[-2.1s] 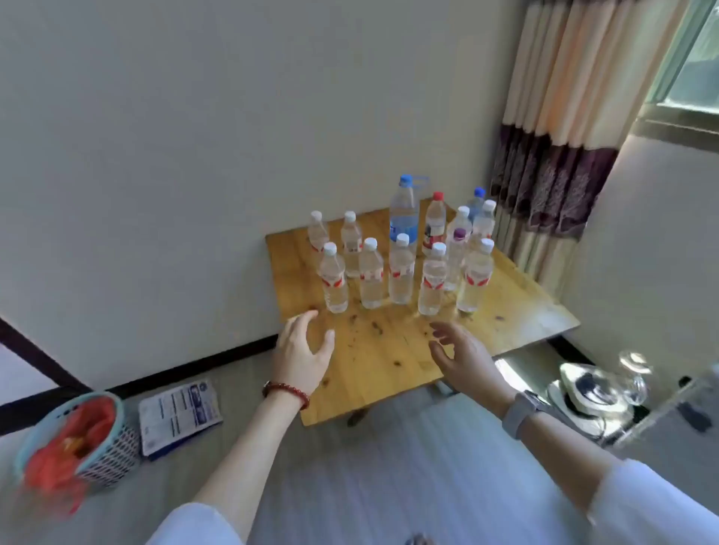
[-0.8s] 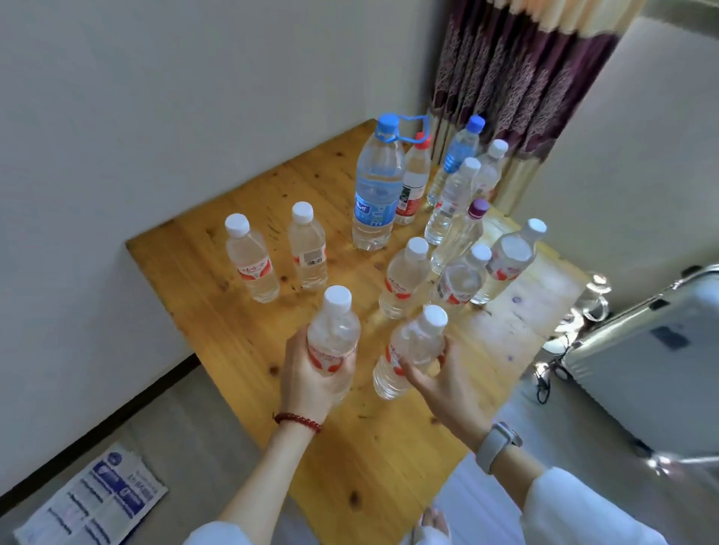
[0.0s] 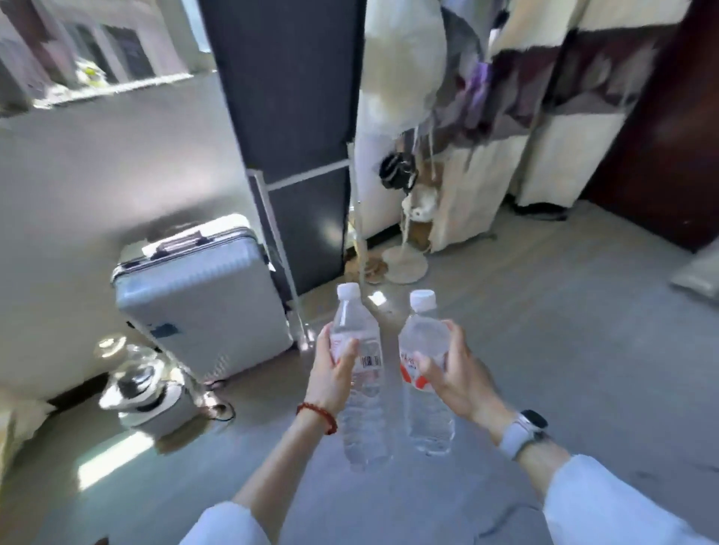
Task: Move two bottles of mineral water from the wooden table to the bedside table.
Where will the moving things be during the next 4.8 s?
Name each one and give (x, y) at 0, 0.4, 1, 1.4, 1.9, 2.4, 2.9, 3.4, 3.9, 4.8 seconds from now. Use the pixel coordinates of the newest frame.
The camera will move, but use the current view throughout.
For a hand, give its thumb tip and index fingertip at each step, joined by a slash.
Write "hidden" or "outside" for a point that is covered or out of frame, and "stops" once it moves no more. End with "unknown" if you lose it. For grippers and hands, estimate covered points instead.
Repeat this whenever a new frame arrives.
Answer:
white-capped water bottle with red label: (359, 376) (551, 248) outside outside outside outside outside outside outside hidden
white-capped water bottle with red label: (427, 373) (599, 265) outside outside outside outside outside outside outside hidden
left hand: (365, 331)/(346, 319) (551, 257)/(529, 235) outside/(705, 155) outside outside outside outside outside outside (707, 119)/(690, 113)
right hand: (422, 352)/(444, 315) (582, 264)/(608, 254) outside outside outside outside outside outside outside outside/(714, 120)

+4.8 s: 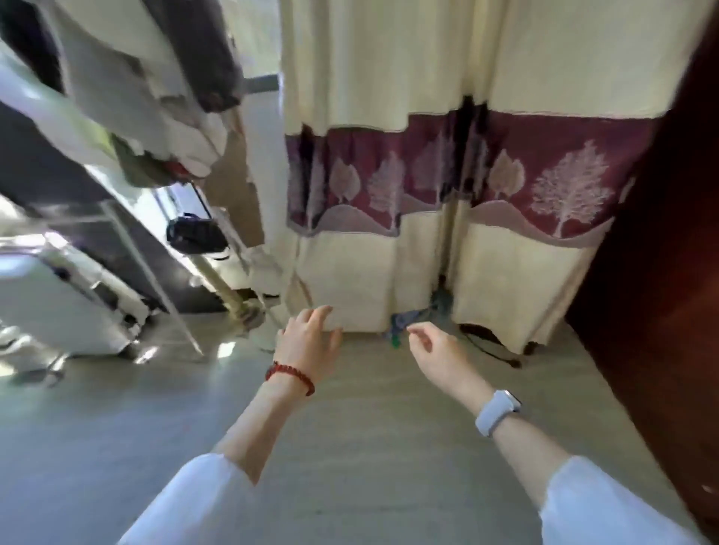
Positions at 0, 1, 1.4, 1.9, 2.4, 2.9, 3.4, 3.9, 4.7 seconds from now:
white-capped water bottle with red label: hidden outside outside outside outside outside outside outside (237, 480)
left hand: (348, 327)/(339, 304) outside outside outside outside outside outside outside (248, 506)/(270, 469)
right hand: (422, 338)/(416, 334) outside outside outside outside outside outside outside outside

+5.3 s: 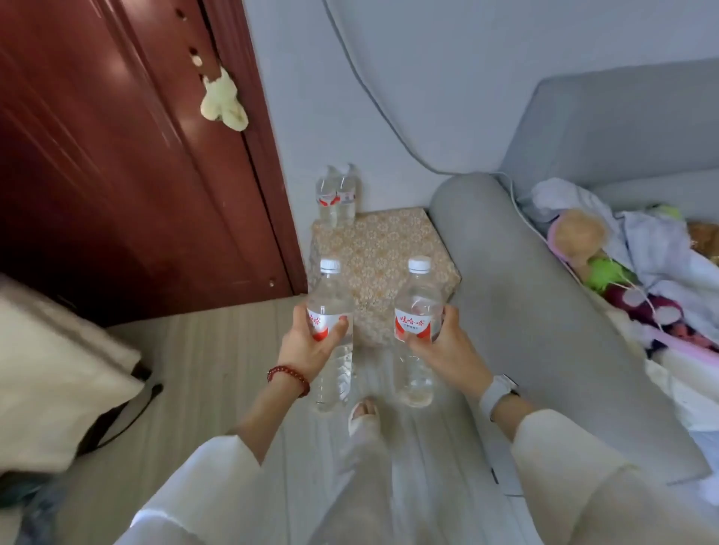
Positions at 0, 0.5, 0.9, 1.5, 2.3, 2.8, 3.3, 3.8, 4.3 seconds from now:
white-capped water bottle with red label: (329, 334) (367, 206) (376, 210) (371, 201) (366, 191) (370, 196) stops
white-capped water bottle with red label: (417, 331) (413, 205) (402, 203) (399, 195) (384, 188) (389, 193) stops
left hand: (344, 322)/(320, 316) (379, 206)/(358, 192) (385, 208)/(370, 193) (379, 195)/(369, 180) (367, 185)/(362, 169) (363, 185)/(351, 173) (187, 393)/(156, 398) unknown
right hand: (397, 336)/(430, 314) (398, 208)/(421, 194) (392, 203)/(406, 191) (394, 189)/(396, 177) (380, 181)/(390, 176) (382, 186)/(386, 185) (227, 330)/(227, 338) unknown

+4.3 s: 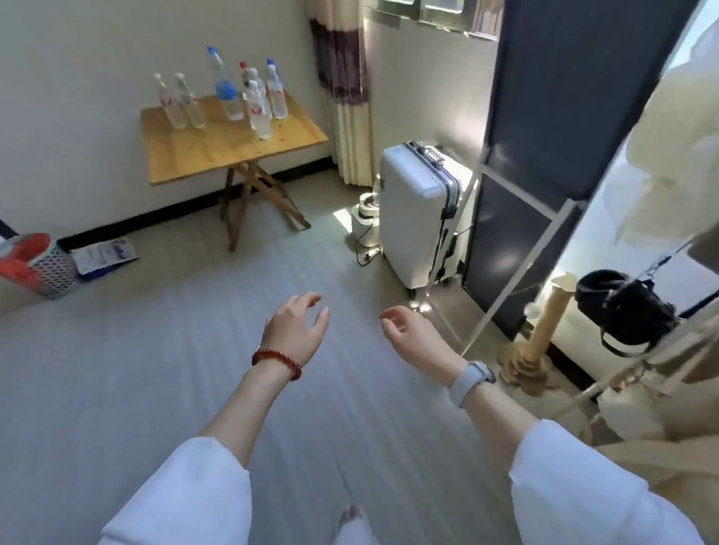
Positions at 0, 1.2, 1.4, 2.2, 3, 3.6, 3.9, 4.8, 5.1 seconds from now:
white-capped water bottle with red label: (259, 111) (259, 111) (259, 111) (221, 101) (307, 140) (359, 296) (365, 444) hidden hidden
white-capped water bottle with red label: (191, 102) (191, 102) (191, 102) (194, 99) (289, 113) (395, 259) (464, 388) hidden hidden
left hand: (325, 308)/(320, 298) (225, 110)/(223, 111) (216, 114)/(215, 114) (200, 93)/(189, 90) (291, 95)/(307, 100) (418, 257)/(430, 253) (479, 410)/(512, 409) unknown
right hand: (383, 319)/(379, 318) (251, 102)/(266, 94) (247, 100)/(269, 91) (208, 90)/(220, 89) (303, 120)/(317, 124) (381, 269)/(384, 290) (407, 419)/(402, 466) unknown

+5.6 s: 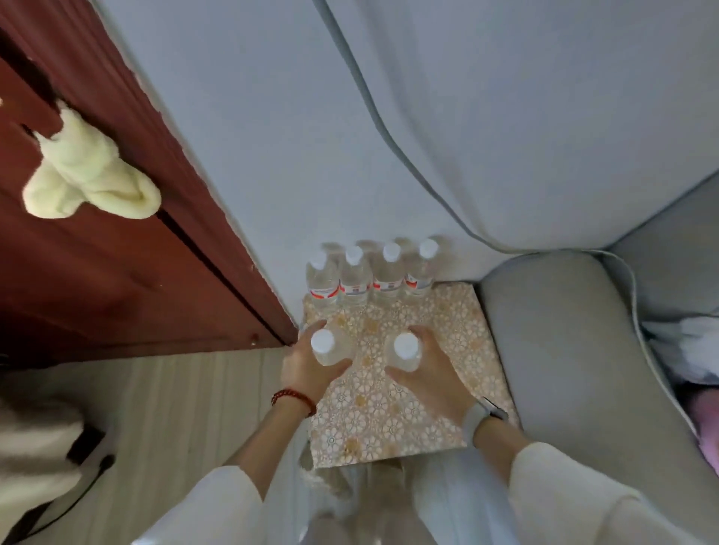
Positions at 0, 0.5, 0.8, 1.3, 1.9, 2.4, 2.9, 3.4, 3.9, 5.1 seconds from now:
white-capped water bottle with red label: (403, 353) (366, 313) (363, 307) stops
white-capped water bottle with red label: (330, 347) (328, 321) (328, 314) (330, 307) stops
left hand: (352, 358)/(326, 319) (332, 331)/(326, 295) (330, 322)/(321, 287) (323, 340)/(295, 312) unknown
right hand: (383, 363)/(404, 321) (349, 316)/(361, 284) (346, 312)/(362, 281) (357, 336)/(372, 313) unknown

